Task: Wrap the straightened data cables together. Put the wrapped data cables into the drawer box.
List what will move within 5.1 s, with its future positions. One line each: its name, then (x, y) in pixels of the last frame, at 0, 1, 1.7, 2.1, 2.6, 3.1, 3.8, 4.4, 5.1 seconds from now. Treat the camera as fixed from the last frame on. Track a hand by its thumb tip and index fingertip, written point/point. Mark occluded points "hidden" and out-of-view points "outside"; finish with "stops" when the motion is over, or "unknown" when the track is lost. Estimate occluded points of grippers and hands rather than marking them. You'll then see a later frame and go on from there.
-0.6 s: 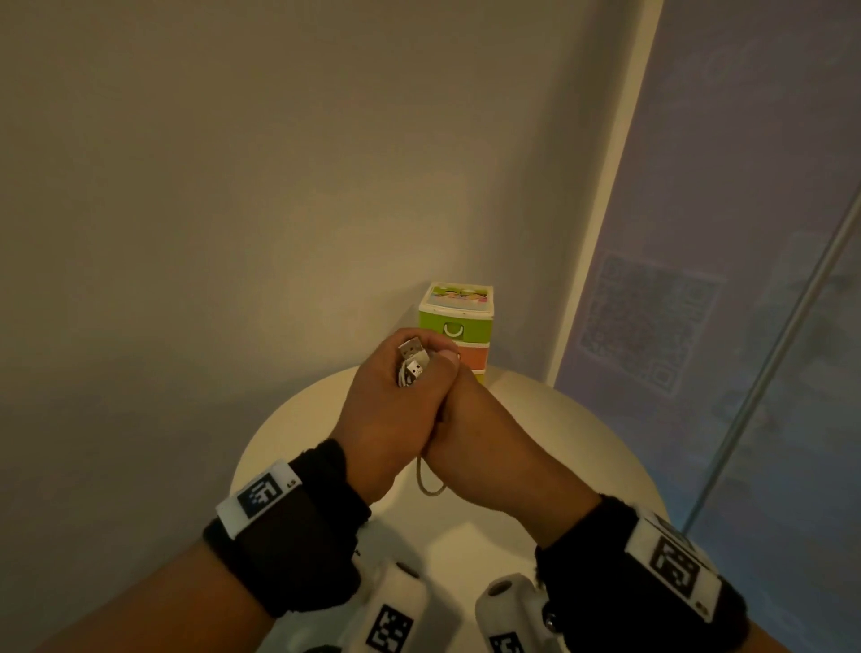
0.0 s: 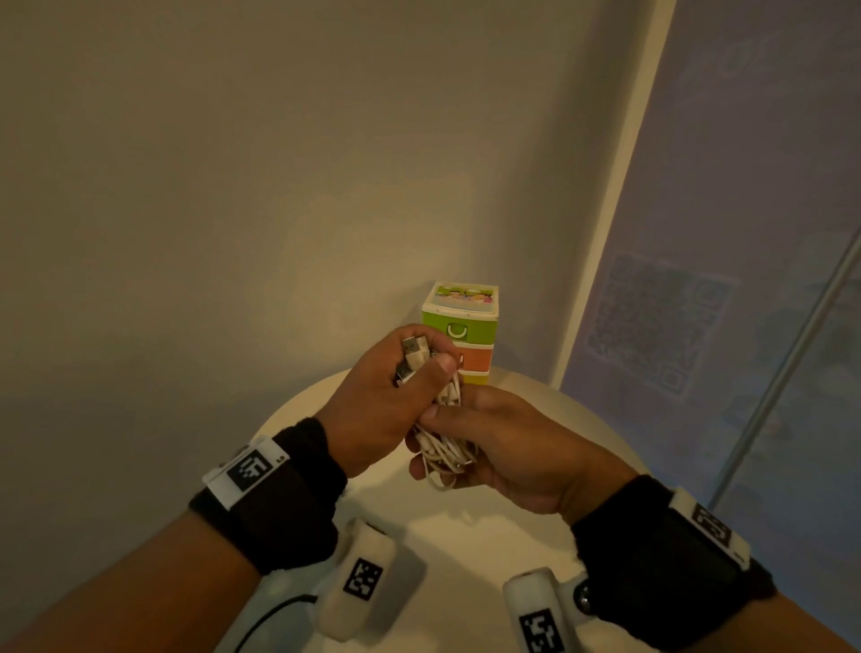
bundle of white data cables: (437, 415) (492, 339) (500, 316) (454, 320) hidden hidden (449, 330) hidden hidden
small green drawer: (459, 330) (455, 327) (465, 337) (462, 361) (443, 369) (435, 375) (439, 372) (450, 339) (452, 333)
left hand: (448, 355)/(453, 355) (434, 339)/(453, 327) (458, 345)/(457, 341) (461, 376)/(462, 373) (456, 394)/(444, 303) (450, 391)/(463, 322) (449, 379)/(447, 324) (456, 353)/(459, 319) (450, 339)/(461, 313)
right hand: (418, 408)/(401, 418) (475, 341)/(465, 347) (485, 320)/(476, 322) (465, 333)/(467, 322) (443, 335)/(447, 322) (448, 359)/(446, 326) (448, 356)/(449, 345) (452, 349)/(452, 334) (461, 338)/(461, 326)

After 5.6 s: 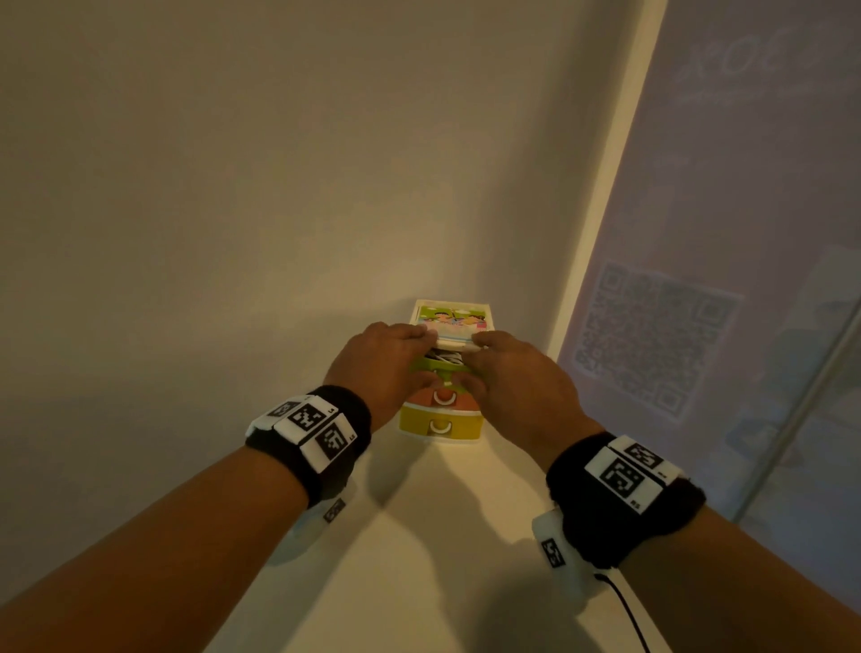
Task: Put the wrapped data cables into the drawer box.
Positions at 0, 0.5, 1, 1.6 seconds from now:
right hand: (457, 372)/(460, 366) (466, 377)/(470, 358) (465, 367)/(475, 353) (466, 359)/(479, 344)

